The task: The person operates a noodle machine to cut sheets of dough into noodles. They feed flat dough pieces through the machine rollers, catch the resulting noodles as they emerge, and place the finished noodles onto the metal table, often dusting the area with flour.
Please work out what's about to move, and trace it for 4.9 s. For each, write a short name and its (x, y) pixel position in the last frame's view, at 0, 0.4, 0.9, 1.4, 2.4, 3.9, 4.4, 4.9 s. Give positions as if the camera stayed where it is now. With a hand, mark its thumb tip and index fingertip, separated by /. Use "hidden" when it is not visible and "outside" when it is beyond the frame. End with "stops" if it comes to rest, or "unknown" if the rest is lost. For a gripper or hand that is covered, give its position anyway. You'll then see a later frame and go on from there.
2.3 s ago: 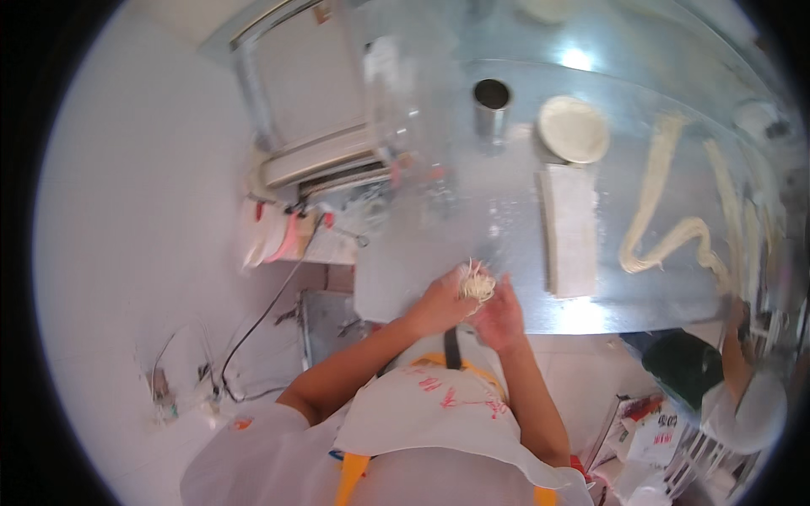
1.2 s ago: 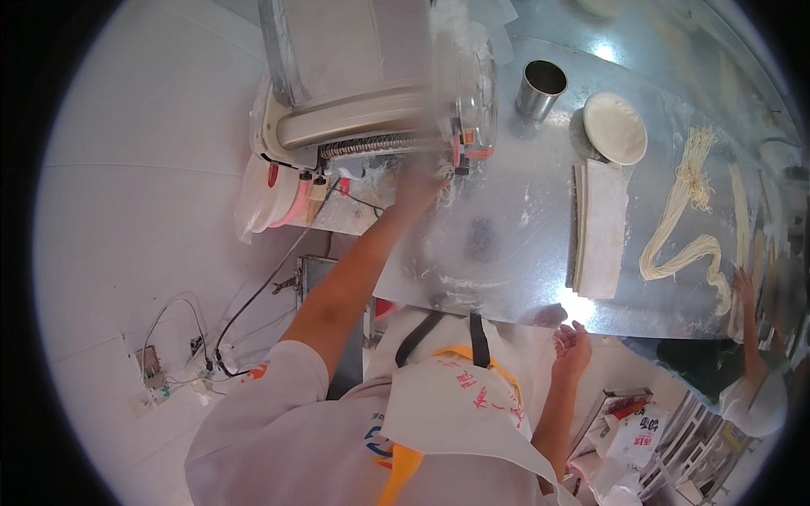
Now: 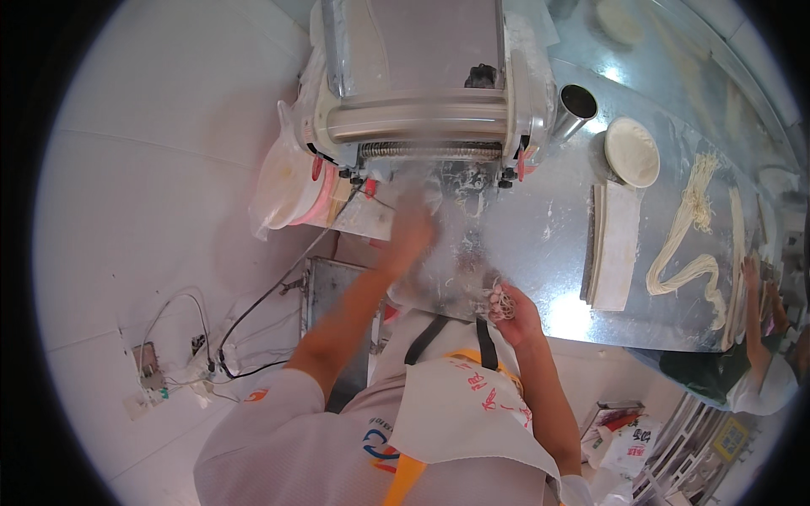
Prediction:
left hand: (438, 216)/(436, 201) (416, 190)/(416, 182) (415, 207)/(416, 200) (306, 212)/(306, 209) (314, 207)/(312, 200) (465, 201)/(459, 191) (440, 169)/(440, 166) (438, 230)/(437, 228)
right hand: (508, 282)/(502, 289) (525, 295)/(518, 302) (526, 292)/(520, 300) (533, 290)/(527, 298) (522, 288)/(515, 297) (581, 328)/(575, 322) (560, 322)/(552, 320) (550, 296)/(542, 294)

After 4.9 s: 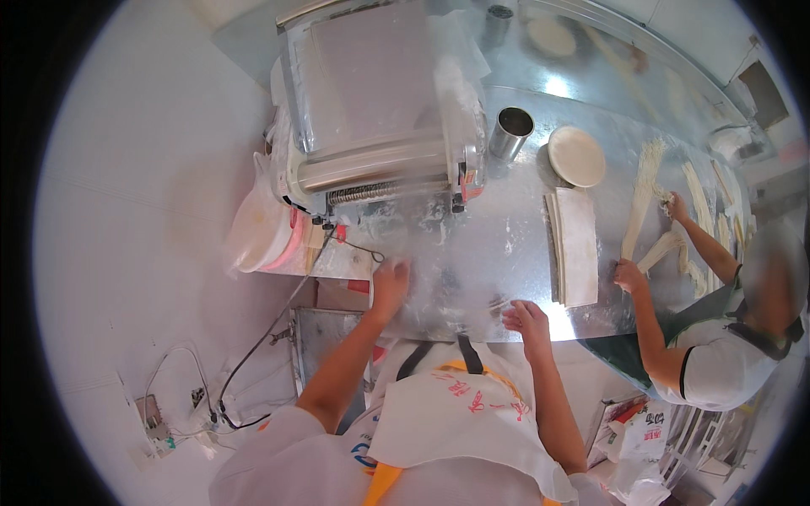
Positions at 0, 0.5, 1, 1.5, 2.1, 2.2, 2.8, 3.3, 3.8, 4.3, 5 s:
red roller adjustment knob: (294, 218) (294, 218) (293, 224) (293, 216) (295, 214) (295, 215) (303, 227) (303, 231) (304, 233) (302, 228) (295, 231)
left hand: (405, 263)/(403, 262) (291, 268)/(310, 275) (280, 200)/(305, 216) (289, 195)/(312, 210) (294, 195)/(316, 205) (294, 193)/(319, 204) (284, 198)/(307, 204) (283, 197)/(308, 212) (283, 196)/(310, 214) (287, 195)/(313, 211) (284, 205)/(309, 213)
right hand: (518, 302)/(511, 303) (480, 197)/(465, 216) (460, 169)/(454, 196) (467, 171)/(457, 194) (472, 172)/(458, 187) (473, 172)/(459, 187) (477, 170)/(467, 185) (485, 181)/(457, 182) (475, 177)/(457, 179) stops

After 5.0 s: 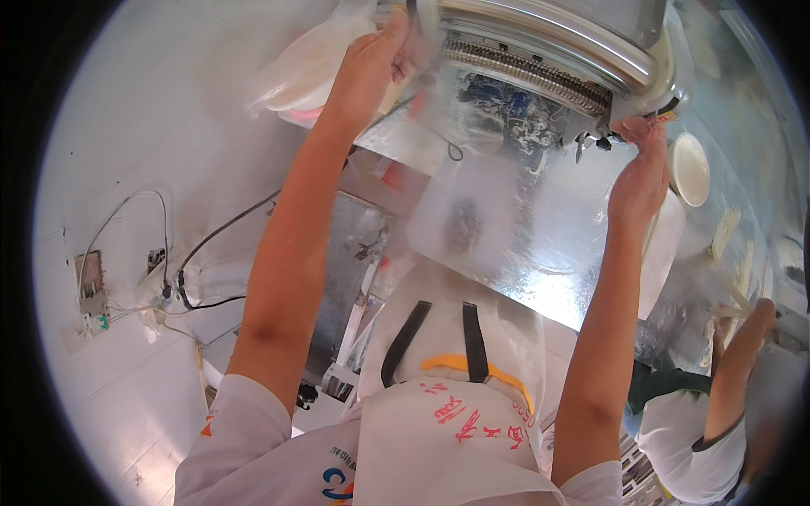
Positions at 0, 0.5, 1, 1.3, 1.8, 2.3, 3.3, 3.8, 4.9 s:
flat dough sheet: (662, 250) (662, 250) (652, 252) (650, 253) (646, 264) (579, 266) hidden outside outside
red roller adjustment knob: (405, 53) (417, 37) (417, 37) (417, 37) (417, 37) (417, 37) hidden hidden hidden
left hand: (396, 22)/(420, 51) (438, 266)/(437, 264) (579, 291)/(570, 292) (557, 249)/(551, 254) (626, 278)/(608, 280) (594, 284)/(580, 260) outside outside outside
right hand: (662, 133)/(628, 120) (622, 295)/(636, 286) (633, 288)/(655, 287) (648, 280)/(655, 280) (655, 275)/(651, 276) (609, 255)/(583, 250) unknown

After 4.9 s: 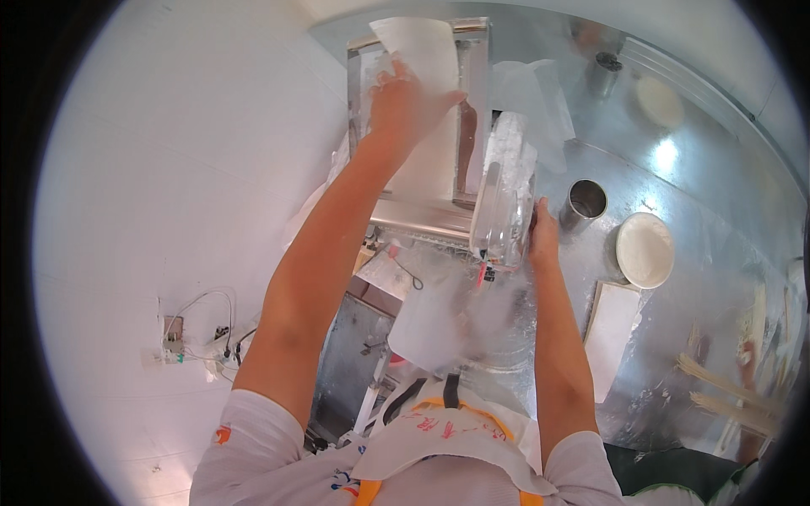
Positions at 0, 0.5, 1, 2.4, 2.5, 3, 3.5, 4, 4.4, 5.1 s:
flat dough sheet: (428, 114) (433, 116) (399, 128) (411, 142) (412, 143) (412, 150) (417, 154) (418, 206) (411, 234) (412, 244)
left hand: (460, 99)/(391, 60) (466, 101)/(395, 63) (349, 215)/(359, 212) (446, 258)/(450, 243) (446, 262)/(451, 251) (431, 250)/(435, 237) (435, 245)/(429, 242) (417, 299)/(425, 288) (420, 316)/(431, 306) (418, 339)/(428, 322)
right hand: (544, 198)/(524, 201) (590, 217)/(580, 200) (460, 159)/(442, 134) (452, 128)/(431, 123) (454, 128)/(433, 123) (454, 131)/(435, 128) (454, 134)/(436, 132) (446, 139)/(434, 129) (436, 147)/(421, 121) (441, 146)/(426, 116)

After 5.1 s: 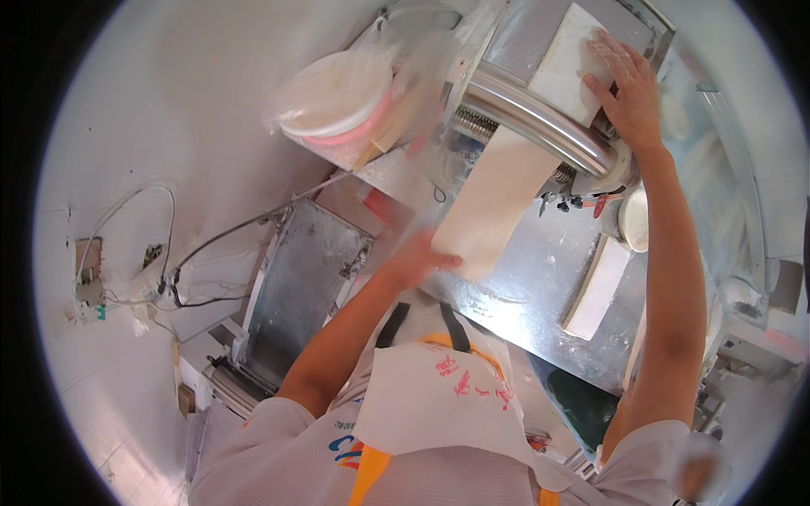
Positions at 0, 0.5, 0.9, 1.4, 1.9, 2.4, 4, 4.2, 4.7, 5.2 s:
flat dough sheet: (521, 152) (523, 156) (514, 168) (505, 186) (500, 195) (495, 195) (487, 216) (485, 217) (484, 222) (482, 226)
left hand: (461, 262)/(465, 243) (448, 283)/(453, 263) (449, 299)/(458, 277) (441, 304)/(440, 297) (489, 183)/(497, 185) (496, 174)/(500, 176) (509, 161)/(510, 166) (508, 160)/(509, 166) (510, 162)/(513, 159) (509, 163)/(513, 159)
right hand: (592, 76)/(596, 45) (624, 108)/(638, 81) (490, 272)/(484, 261) (471, 293)/(460, 282) (458, 312)/(453, 299) (446, 314)/(441, 303) (438, 343)/(435, 337) (437, 346)/(434, 339) (438, 355)/(436, 348) (443, 361)/(443, 355)

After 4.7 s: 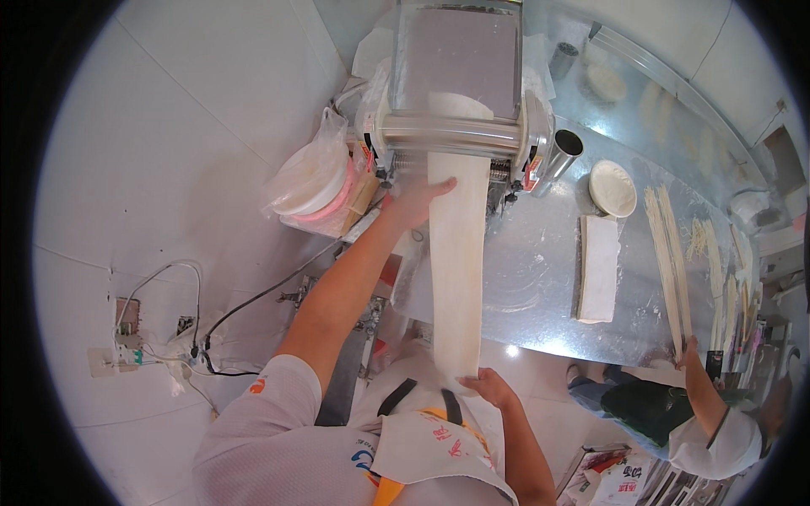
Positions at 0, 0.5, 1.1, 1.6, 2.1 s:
flat dough sheet: (457, 243) (457, 247) (458, 266) (459, 278) (473, 303)
left hand: (453, 182)/(461, 181) (452, 183)/(460, 180) (442, 183)/(455, 183) (440, 189)/(453, 188) (444, 221)/(457, 218)
right hand: (461, 382)/(459, 378) (468, 388)/(470, 384) (486, 398)/(485, 392) (496, 402)/(498, 396) (525, 411)/(527, 406)

